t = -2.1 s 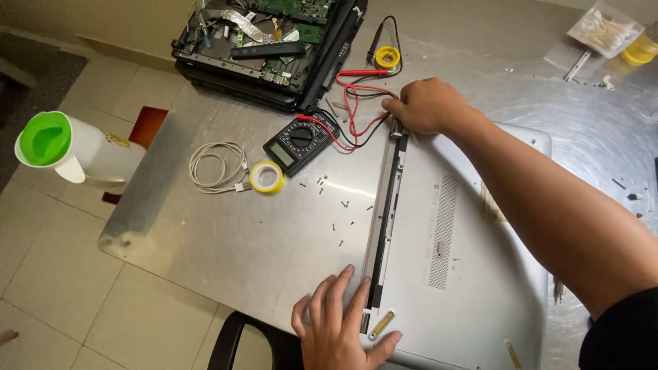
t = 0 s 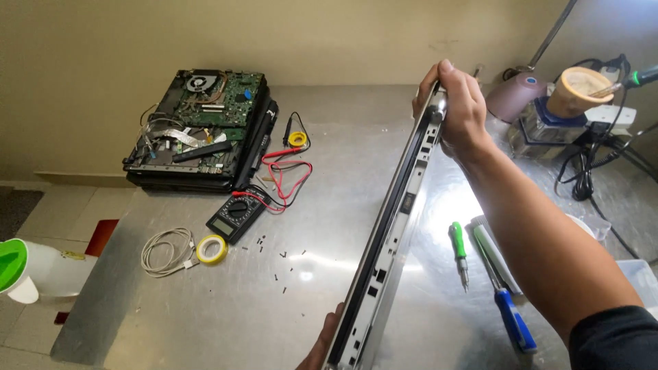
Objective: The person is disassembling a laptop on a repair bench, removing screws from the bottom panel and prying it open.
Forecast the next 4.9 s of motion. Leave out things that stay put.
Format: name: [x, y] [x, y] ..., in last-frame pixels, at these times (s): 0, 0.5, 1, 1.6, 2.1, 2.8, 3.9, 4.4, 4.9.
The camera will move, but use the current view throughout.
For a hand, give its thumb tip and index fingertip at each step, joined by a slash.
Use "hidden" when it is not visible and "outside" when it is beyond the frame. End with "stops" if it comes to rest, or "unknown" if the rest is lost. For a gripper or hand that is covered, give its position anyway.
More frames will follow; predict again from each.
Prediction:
silver laptop: [389, 226] [380, 240] [362, 231] [324, 362] outside outside [416, 338] stops
blue-handled screwdriver: [508, 306] [508, 306] [508, 306] [508, 306] [508, 306] [513, 303] hidden hidden [514, 335]
small dark screw: [284, 291] [284, 291] [284, 291] [284, 291] [284, 291] [284, 291] [284, 291] [280, 273] outside
left hand: [334, 348]/[301, 267] outside/[322, 359] [341, 362]/[307, 333] outside outside outside outside/[259, 364] [279, 272]/[280, 273] outside
right hand: [445, 62]/[421, 99] [448, 126]/[431, 115] [425, 152]/[415, 172] [446, 311]/[455, 321] [458, 329]/[491, 352] [522, 332]/[537, 329] unknown

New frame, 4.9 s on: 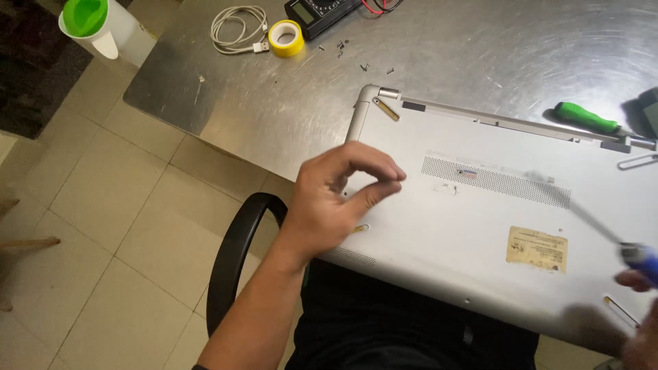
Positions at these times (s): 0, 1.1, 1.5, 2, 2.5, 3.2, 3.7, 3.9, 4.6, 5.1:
blue-handled screwdriver: [622, 250] [565, 341] [555, 339] outside outside outside outside outside outside outside
small dark screw: [401, 181] [424, 289] [413, 292] hidden hidden hidden hidden hidden hidden hidden
left hand: [395, 183]/[388, 174] [415, 289]/[418, 252] [412, 291]/[421, 277] [476, 308]/[493, 306] [481, 304]/[493, 294] [482, 305]/[492, 304] [477, 302]/[475, 311] [478, 301]/[475, 314] [476, 297]/[472, 307] [458, 298]/[470, 297]
right hand: [637, 300]/[641, 263] outside/[648, 368] outside outside outside outside outside outside outside outside

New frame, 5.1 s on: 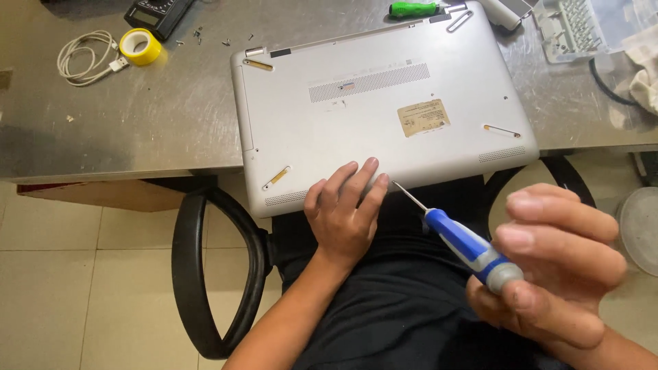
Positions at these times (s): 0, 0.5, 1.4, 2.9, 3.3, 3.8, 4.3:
blue-handled screwdriver: [452, 231] [466, 235] [458, 229] [459, 212] [458, 212] [441, 224] [461, 214]
left hand: [377, 183]/[386, 178] [382, 185]/[391, 192] stops
right hand: [498, 290]/[522, 293] [497, 290]/[554, 280] [490, 273]/[527, 267] [487, 249]/[528, 242] [494, 237]/[539, 226] [489, 267]/[506, 254] [467, 227]/[535, 243]

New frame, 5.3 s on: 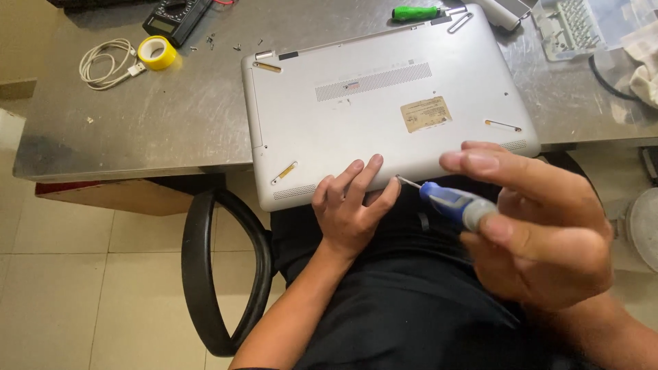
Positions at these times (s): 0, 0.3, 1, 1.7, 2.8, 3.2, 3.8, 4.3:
blue-handled screwdriver: [442, 198] [459, 184] [453, 191] [446, 194] [463, 192] [452, 191] [462, 194] [452, 186]
right hand: [479, 234]/[496, 231] [494, 210]/[534, 195] [485, 226]/[512, 221] [464, 221]/[504, 221] [483, 221]/[534, 212] [483, 221]/[509, 211] [475, 216]/[536, 212] [479, 217]/[517, 203]

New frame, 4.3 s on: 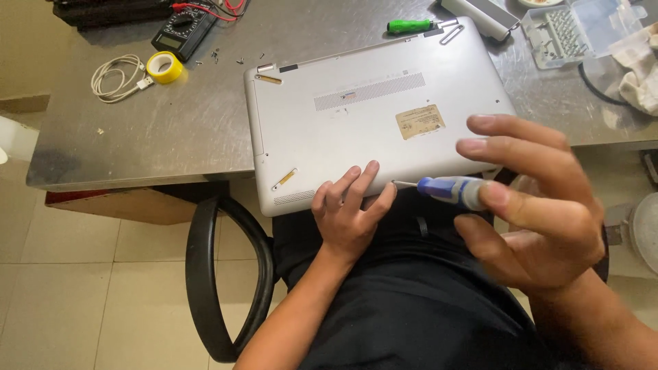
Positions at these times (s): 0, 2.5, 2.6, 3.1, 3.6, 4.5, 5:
blue-handled screwdriver: [439, 188] [490, 110] [490, 110] [480, 117] [533, 135] outside [633, 25]
small dark screw: hidden hidden hidden [335, 74] [396, 93] [526, 127] [521, 132]
left hand: [386, 182]/[390, 189] [238, 62]/[235, 65] [238, 55]/[237, 56] [336, 85]/[318, 33] [396, 95]/[407, 59] [519, 132]/[549, 108] [519, 136]/[551, 111]
right hand: [465, 217]/[498, 203] [516, 133]/[513, 130] [523, 130]/[517, 123] [558, 135]/[563, 111] [621, 165]/[640, 140] outside [608, 33]/outside

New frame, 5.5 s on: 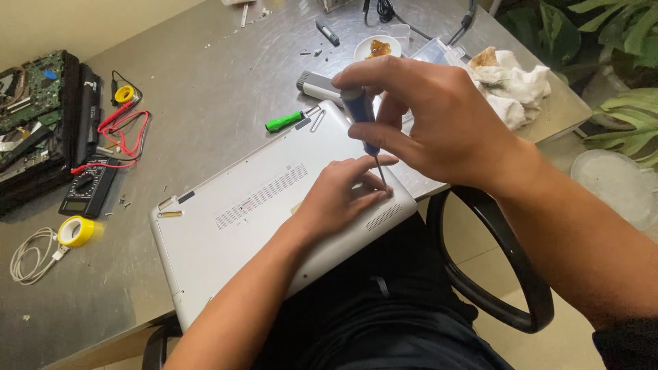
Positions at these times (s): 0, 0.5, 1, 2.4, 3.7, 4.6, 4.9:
blue-handled screwdriver: [366, 128] [360, 126] [371, 137] [384, 148] [377, 148] [391, 149] [394, 134]
left hand: [389, 195]/[395, 163] [387, 193]/[400, 168] [385, 195]/[392, 164] [402, 224]/[408, 175] [405, 229]/[403, 183] [405, 228]/[404, 180] [390, 207]/[392, 180]
right hand: [355, 134]/[345, 85] [343, 130]/[333, 83] [361, 148]/[356, 98] [379, 145]/[393, 106] [377, 129]/[388, 124] [378, 159]/[411, 112] [393, 142]/[411, 84]

